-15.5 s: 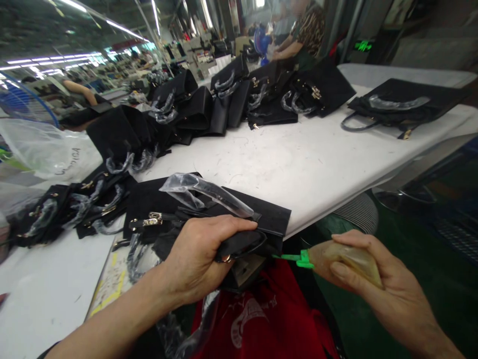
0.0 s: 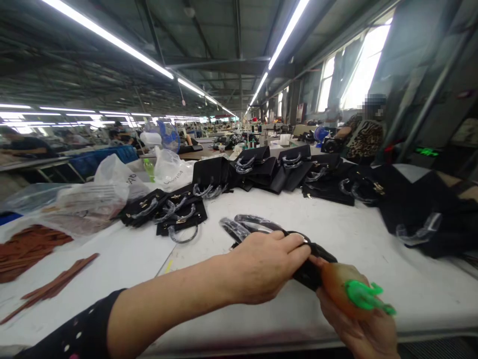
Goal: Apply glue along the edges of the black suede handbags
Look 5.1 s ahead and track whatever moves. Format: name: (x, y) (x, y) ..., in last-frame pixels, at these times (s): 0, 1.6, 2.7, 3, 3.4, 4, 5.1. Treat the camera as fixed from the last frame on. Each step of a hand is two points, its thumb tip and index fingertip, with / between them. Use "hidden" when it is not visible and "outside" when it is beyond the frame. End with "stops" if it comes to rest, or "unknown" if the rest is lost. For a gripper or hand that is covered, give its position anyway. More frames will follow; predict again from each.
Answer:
glue bottle with green nozzle: (346, 290) (344, 258) (331, 257) (330, 258) (331, 263) (357, 281) (370, 291)
black suede handbag: (302, 261) (288, 247) (279, 252) (278, 251) (280, 245) (271, 243) (247, 257)
left hand: (293, 270)/(309, 254) (313, 264)/(331, 263) (267, 264)/(272, 259) (288, 266)/(278, 241) (258, 243)/(270, 234) (264, 224)/(262, 208) (247, 211)/(260, 220)
right hand: (350, 281)/(329, 264) (349, 251)/(338, 240) (335, 246)/(323, 239) (335, 248)/(321, 239) (335, 253)/(315, 244) (356, 271)/(328, 258) (385, 281)/(364, 273)

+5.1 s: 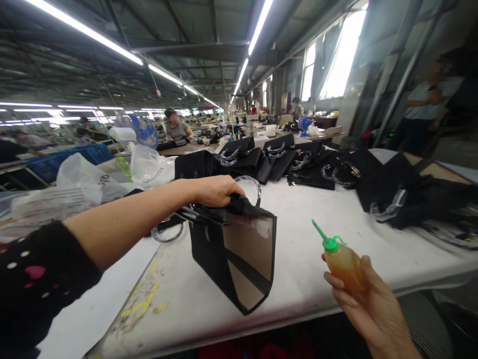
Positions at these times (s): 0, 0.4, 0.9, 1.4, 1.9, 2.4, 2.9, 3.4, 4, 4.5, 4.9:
glue bottle with green nozzle: (345, 266) (359, 274) (356, 285) (346, 281) (344, 285) (343, 284) (345, 290) (344, 287) (343, 297) (339, 305) (339, 309)
black suede handbag: (232, 249) (245, 266) (256, 274) stops
left hand: (229, 203)/(243, 211) (269, 222)/(272, 226) (281, 235)/(282, 236) stops
right hand: (358, 256)/(341, 250) (350, 276)/(352, 260) (347, 277)/(354, 270) (339, 276)/(346, 271) (337, 280)/(343, 272) (338, 283)/(342, 273) (337, 285)/(342, 277) (339, 292)/(342, 280) (338, 301)/(340, 288) (335, 304)/(337, 290) (334, 315)/(333, 298)

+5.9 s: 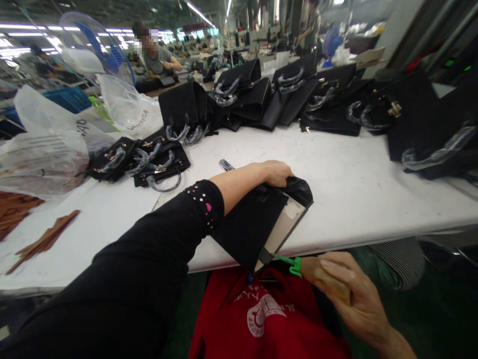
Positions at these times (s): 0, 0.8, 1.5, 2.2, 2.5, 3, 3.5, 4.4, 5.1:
glue bottle with green nozzle: (325, 278) (332, 275) (325, 282) (323, 278) (349, 269) (359, 248) (324, 215) (324, 220) (325, 220)
black suede handbag: (258, 219) (260, 218) (259, 218) (258, 217) (249, 210) (253, 184) (250, 188) (252, 191) (250, 194)
left hand: (283, 186)/(288, 183) (284, 185)/(288, 183) (283, 184)/(287, 183) (283, 183)/(287, 184) (273, 169)/(277, 170) (259, 154)/(266, 152) (247, 162)/(258, 165) (246, 168)/(264, 170) (244, 175)/(261, 174)
right hand: (324, 276)/(323, 262) (326, 280)/(328, 266) (320, 280)/(322, 266) (320, 278)/(322, 263) (342, 268)/(350, 255) (353, 243)/(362, 233) (319, 216)/(323, 207) (317, 218)/(320, 209) (318, 220)/(321, 210)

